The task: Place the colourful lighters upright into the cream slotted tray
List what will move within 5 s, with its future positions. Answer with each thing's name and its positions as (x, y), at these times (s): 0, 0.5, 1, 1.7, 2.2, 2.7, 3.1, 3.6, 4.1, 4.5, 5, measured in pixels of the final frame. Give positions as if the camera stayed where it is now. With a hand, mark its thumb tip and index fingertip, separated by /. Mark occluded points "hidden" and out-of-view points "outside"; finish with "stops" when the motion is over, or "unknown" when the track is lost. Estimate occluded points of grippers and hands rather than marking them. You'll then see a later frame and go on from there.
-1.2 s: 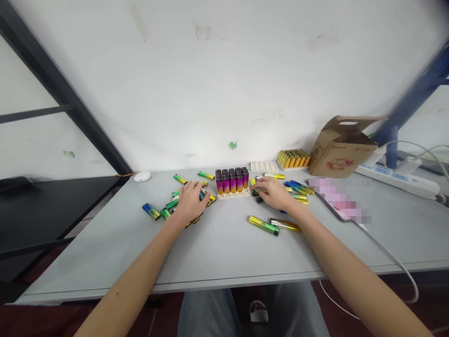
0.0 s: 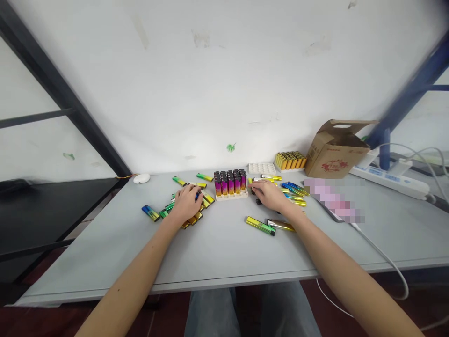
green and yellow lighter: hidden hidden (267, 194) (267, 194) (267, 194) (265, 195) (283, 175) (284, 178) (271, 161) (271, 174) (265, 178)
left hand: (202, 193)/(202, 190) (184, 183)/(190, 180) (196, 184)/(197, 186) (207, 193)/(206, 190) (207, 192)/(206, 190) (206, 192)/(206, 191) (206, 192)/(206, 190) (204, 190)/(205, 189) (201, 188)/(203, 190) (206, 191)/(208, 193) (206, 191)/(208, 193)
right hand: (255, 189)/(248, 188) (255, 191)/(250, 183) (295, 159)/(295, 151) (271, 195)/(267, 190) (268, 197)/(267, 196) (267, 195)/(263, 193) (274, 177)/(276, 168) (289, 166)/(278, 169) (278, 147)/(274, 154) (272, 159)/(272, 175) (265, 163)/(266, 180)

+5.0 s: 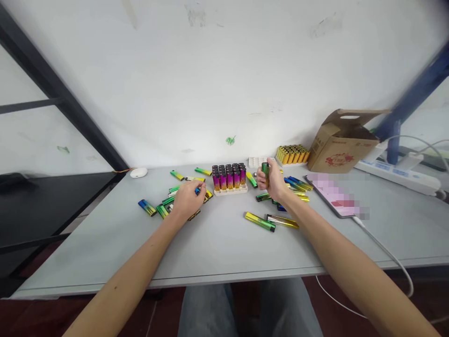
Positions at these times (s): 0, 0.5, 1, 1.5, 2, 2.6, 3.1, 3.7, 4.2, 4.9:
green and yellow lighter: (265, 172) (262, 173) (261, 175) (260, 176) (258, 174) (256, 169) (250, 176) (245, 180) stops
left hand: (204, 186)/(206, 188) (205, 186)/(207, 190) (205, 186)/(207, 191) (205, 186)/(207, 187) (205, 186)/(207, 188) (189, 176)/(196, 180) (194, 178)/(201, 182) (200, 180)/(204, 186) (202, 181)/(204, 187) (205, 185)/(206, 188)
right hand: (266, 157)/(267, 174) (260, 163)/(263, 176) (258, 164)/(261, 179) (269, 156)/(257, 175) (258, 169)/(255, 166) (251, 174)/(247, 172) (246, 178)/(245, 171) (244, 183)/(247, 174) (262, 164)/(259, 160) (253, 189)/(255, 185)

